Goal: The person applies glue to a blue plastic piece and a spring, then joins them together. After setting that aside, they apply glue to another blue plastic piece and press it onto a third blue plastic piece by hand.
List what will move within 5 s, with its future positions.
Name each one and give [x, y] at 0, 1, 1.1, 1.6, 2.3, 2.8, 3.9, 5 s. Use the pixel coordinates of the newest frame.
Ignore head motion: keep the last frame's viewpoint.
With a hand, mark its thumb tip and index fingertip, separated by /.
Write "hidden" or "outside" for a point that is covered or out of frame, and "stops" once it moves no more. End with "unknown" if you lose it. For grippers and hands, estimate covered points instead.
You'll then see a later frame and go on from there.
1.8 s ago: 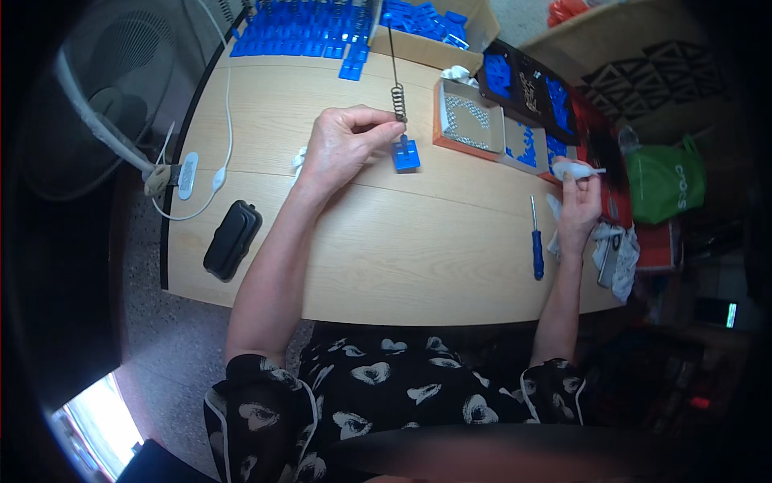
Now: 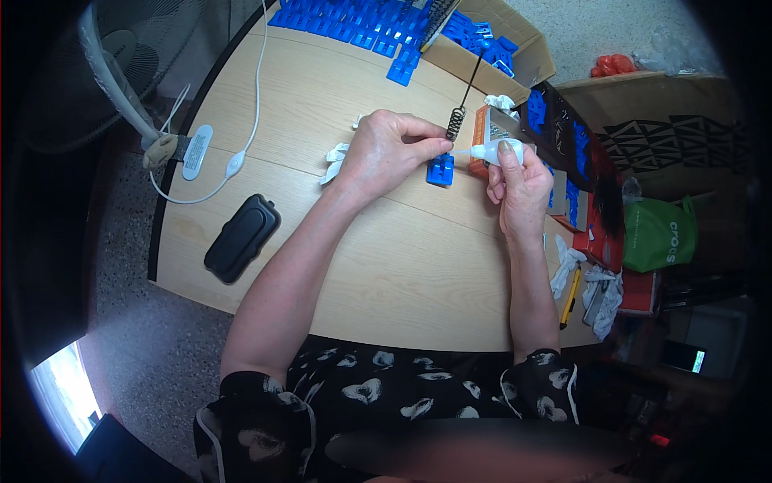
black wire spring on blue plastic base: [451, 138] [451, 138] [451, 138] [452, 141] [452, 141] [455, 146] [453, 153] [486, 156]
small white glue bottle: [496, 152] [496, 154] [496, 154] [497, 154] [498, 155] [586, 217] [580, 235] [584, 239]
left hand: [445, 147]/[440, 139] [446, 148]/[441, 139] [446, 147]/[441, 139] [445, 147]/[441, 140] [445, 149]/[442, 141] [449, 157]/[447, 150] [447, 164]/[447, 156] [467, 147]/[459, 140]

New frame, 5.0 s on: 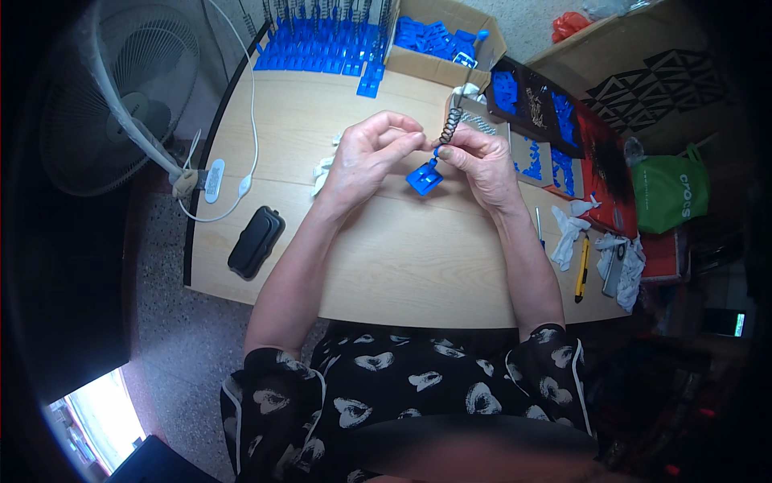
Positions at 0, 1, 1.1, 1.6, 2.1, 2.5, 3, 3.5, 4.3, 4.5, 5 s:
black wire spring on blue plastic base: [443, 142] [492, 21] [503, 16] [513, 10] [518, 10] [518, 15] [517, 18] [516, 17] [513, 27] [499, 44] [461, 149]
left hand: [420, 139]/[417, 135] [472, 58]/[468, 54] [485, 59]/[477, 50] [493, 65]/[484, 43] [494, 65]/[488, 43] [492, 69]/[487, 47] [495, 71]/[489, 50] unknown
right hand: [440, 153]/[435, 144] [497, 25]/[486, 22] [508, 22]/[497, 18] [514, 20]/[505, 14] [516, 26]/[508, 20] [515, 29]/[506, 26] [514, 32]/[506, 28] [513, 35]/[506, 28] [508, 42]/[502, 38] [498, 61]/[492, 57] [460, 165]/[462, 159]

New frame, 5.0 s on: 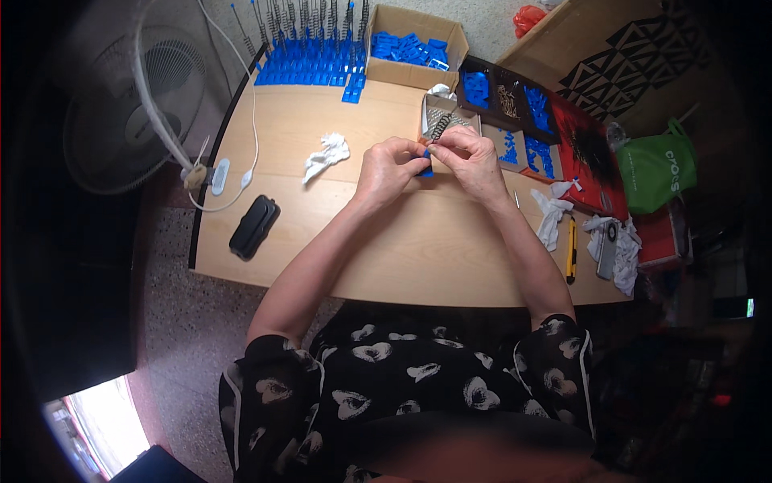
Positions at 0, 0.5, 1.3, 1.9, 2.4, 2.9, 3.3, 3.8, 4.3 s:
black wire spring on blue plastic base: [434, 138] [444, 152] stops
left hand: [426, 160]/[425, 152] [432, 172]/[428, 166] stops
right hand: [433, 151]/[435, 146] [442, 165]/[443, 160] stops

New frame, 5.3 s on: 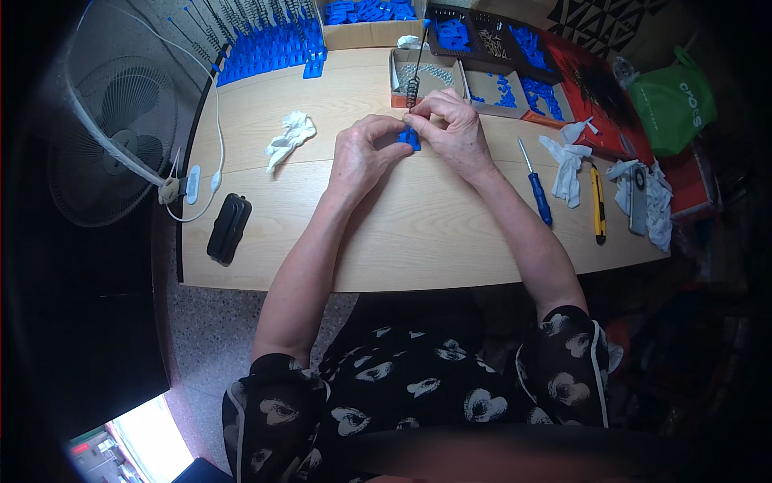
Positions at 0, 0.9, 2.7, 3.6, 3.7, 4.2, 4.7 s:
black wire spring on blue plastic base: [410, 107] [417, 106] [418, 107] [417, 107] [418, 108] [418, 107] [409, 76]
left hand: [409, 149]/[405, 128] [411, 149]/[406, 128] [411, 149]/[406, 127] [411, 150]/[406, 128] [411, 150]/[406, 128] [411, 150]/[406, 128] [406, 112]/[408, 109]
right hand: [411, 119]/[416, 118] [415, 121]/[421, 120] [415, 121]/[421, 121] [414, 120]/[422, 121] [414, 121]/[422, 121] [415, 120]/[422, 120] [411, 82]/[412, 88]

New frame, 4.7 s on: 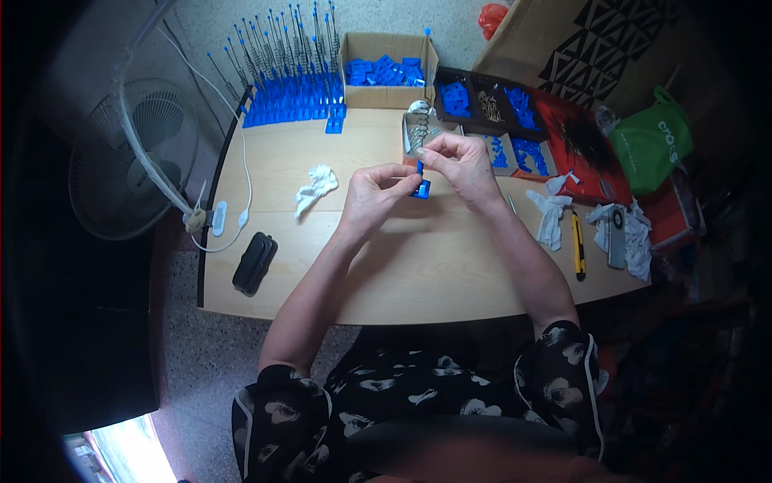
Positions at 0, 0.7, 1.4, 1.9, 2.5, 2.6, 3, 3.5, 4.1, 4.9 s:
black wire spring on blue plastic base: [420, 146] [408, 62] [434, 58] [451, 61] [432, 62] [436, 63] [445, 79] [433, 149] [428, 169] [435, 169]
left hand: [416, 177]/[417, 173] [405, 96]/[411, 104] [422, 97]/[419, 97] [427, 97]/[417, 90] [424, 101]/[430, 96] [424, 104]/[430, 96] [431, 122]/[439, 114] [427, 179]/[430, 169] [421, 190]/[419, 178] [425, 191]/[421, 180]
right hand: [421, 152]/[422, 157] [427, 70]/[409, 76] [437, 80]/[422, 82] [440, 88]/[431, 82] [447, 70]/[433, 73] [444, 72]/[431, 75] [447, 94]/[439, 98] [438, 161]/[437, 158] [430, 182]/[429, 177] [429, 181]/[432, 178]

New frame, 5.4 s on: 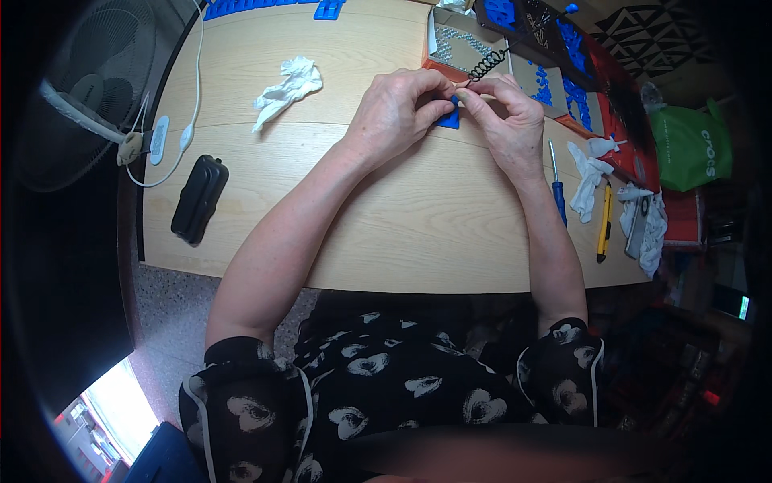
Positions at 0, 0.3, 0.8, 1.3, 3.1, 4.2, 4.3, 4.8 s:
right hand: [462, 96]/[465, 90] [466, 94]/[468, 87] [462, 98]/[467, 92] [467, 90]/[472, 77] [470, 83]/[478, 77] [470, 86]/[482, 83] stops

